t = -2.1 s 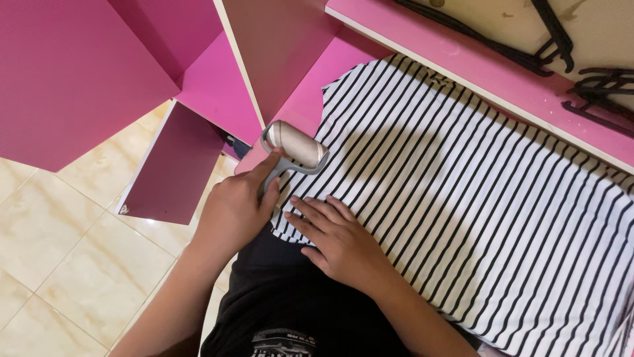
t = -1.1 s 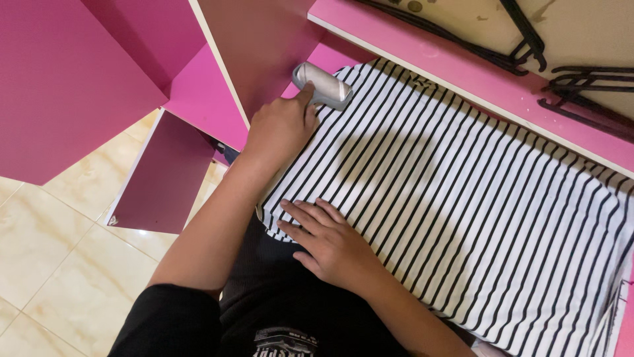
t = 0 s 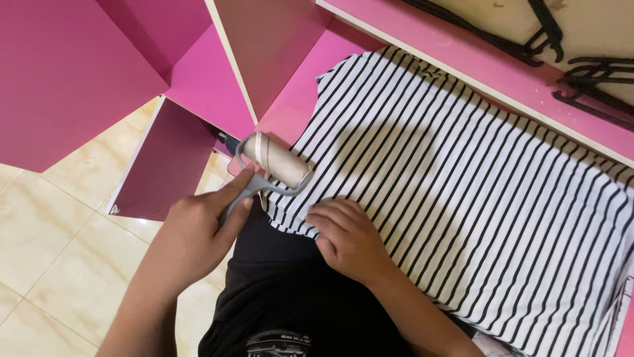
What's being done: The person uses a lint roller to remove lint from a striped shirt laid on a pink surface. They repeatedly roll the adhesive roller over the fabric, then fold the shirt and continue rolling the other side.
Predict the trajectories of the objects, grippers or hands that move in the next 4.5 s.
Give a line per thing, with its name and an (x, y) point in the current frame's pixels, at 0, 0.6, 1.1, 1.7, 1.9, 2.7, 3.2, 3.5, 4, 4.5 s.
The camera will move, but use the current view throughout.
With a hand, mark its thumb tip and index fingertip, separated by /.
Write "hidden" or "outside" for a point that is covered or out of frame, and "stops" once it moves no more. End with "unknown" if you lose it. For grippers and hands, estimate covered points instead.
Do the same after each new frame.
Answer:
grey lint roller: (267, 173) (281, 189) (294, 170) (323, 132) (333, 117) (326, 120) (323, 123) (317, 127) (303, 145) (293, 161)
left hand: (251, 203)/(254, 168) (263, 220)/(267, 182) (280, 198)/(280, 164) (312, 154)/(310, 127) (322, 138)/(321, 111) (316, 141)/(314, 113) (315, 151)/(311, 116) (305, 154)/(301, 120) (290, 187)/(282, 151) (267, 186)/(275, 160)
right hand: (317, 231)/(308, 219) (338, 206)/(328, 192) (324, 213)/(324, 201) (311, 229)/(305, 211) (308, 237)/(295, 210) (307, 243)/(292, 209) (389, 161)/(387, 129) (384, 130)/(397, 97) (327, 188)/(314, 166) (296, 231)/(279, 218)

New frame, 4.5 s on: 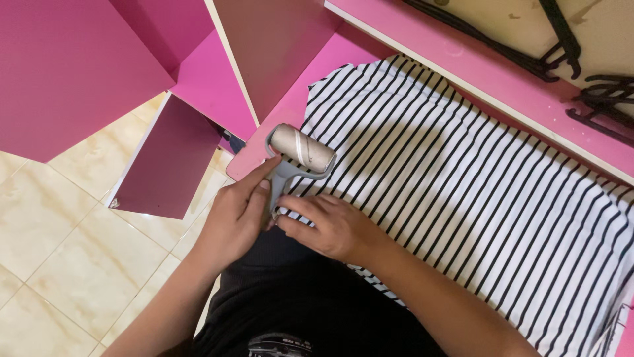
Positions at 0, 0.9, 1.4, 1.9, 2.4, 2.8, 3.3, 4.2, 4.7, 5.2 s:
grey lint roller: (294, 162) (299, 156) (315, 118) (347, 68) (358, 91) (390, 74) (400, 69) (397, 69) (385, 80) (370, 93)
left hand: (267, 186)/(276, 159) (274, 188)/(279, 166) (274, 178)/(281, 153) (276, 161)/(275, 149) (325, 72)/(334, 69) (346, 55)/(361, 47) (346, 67)/(366, 57) (344, 68)/(367, 57) (344, 67)/(365, 59) (349, 68)/(366, 59)
right hand: (294, 232)/(278, 218) (295, 191)/(280, 176) (307, 163)/(295, 142) (355, 124)/(337, 91) (368, 129)/(361, 97) (369, 126)/(372, 101) (398, 132)/(393, 90) (403, 133)/(394, 81) (388, 138)/(377, 90) (383, 132)/(369, 97)

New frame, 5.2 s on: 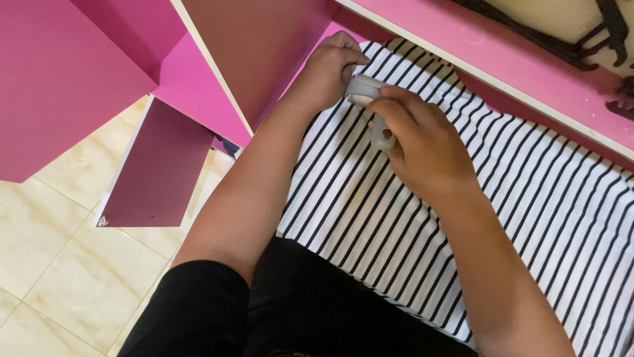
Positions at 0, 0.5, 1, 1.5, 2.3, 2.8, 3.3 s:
grey lint roller: (374, 100) (364, 122) (356, 121) (344, 146) (323, 202) (318, 219) (316, 213)
left hand: (350, 72)/(367, 62) (350, 68)/(368, 62) (351, 68)/(369, 61) (354, 73)/(367, 69) (357, 72)/(365, 68) (352, 78)/(364, 72) (341, 114)/(353, 88)
right hand: (389, 140)/(374, 106) (388, 151)/(367, 119) (362, 157)/(354, 129) (356, 168)/(346, 139) (343, 217)/(322, 188) (336, 229)/(321, 205) (342, 226)/(319, 202)

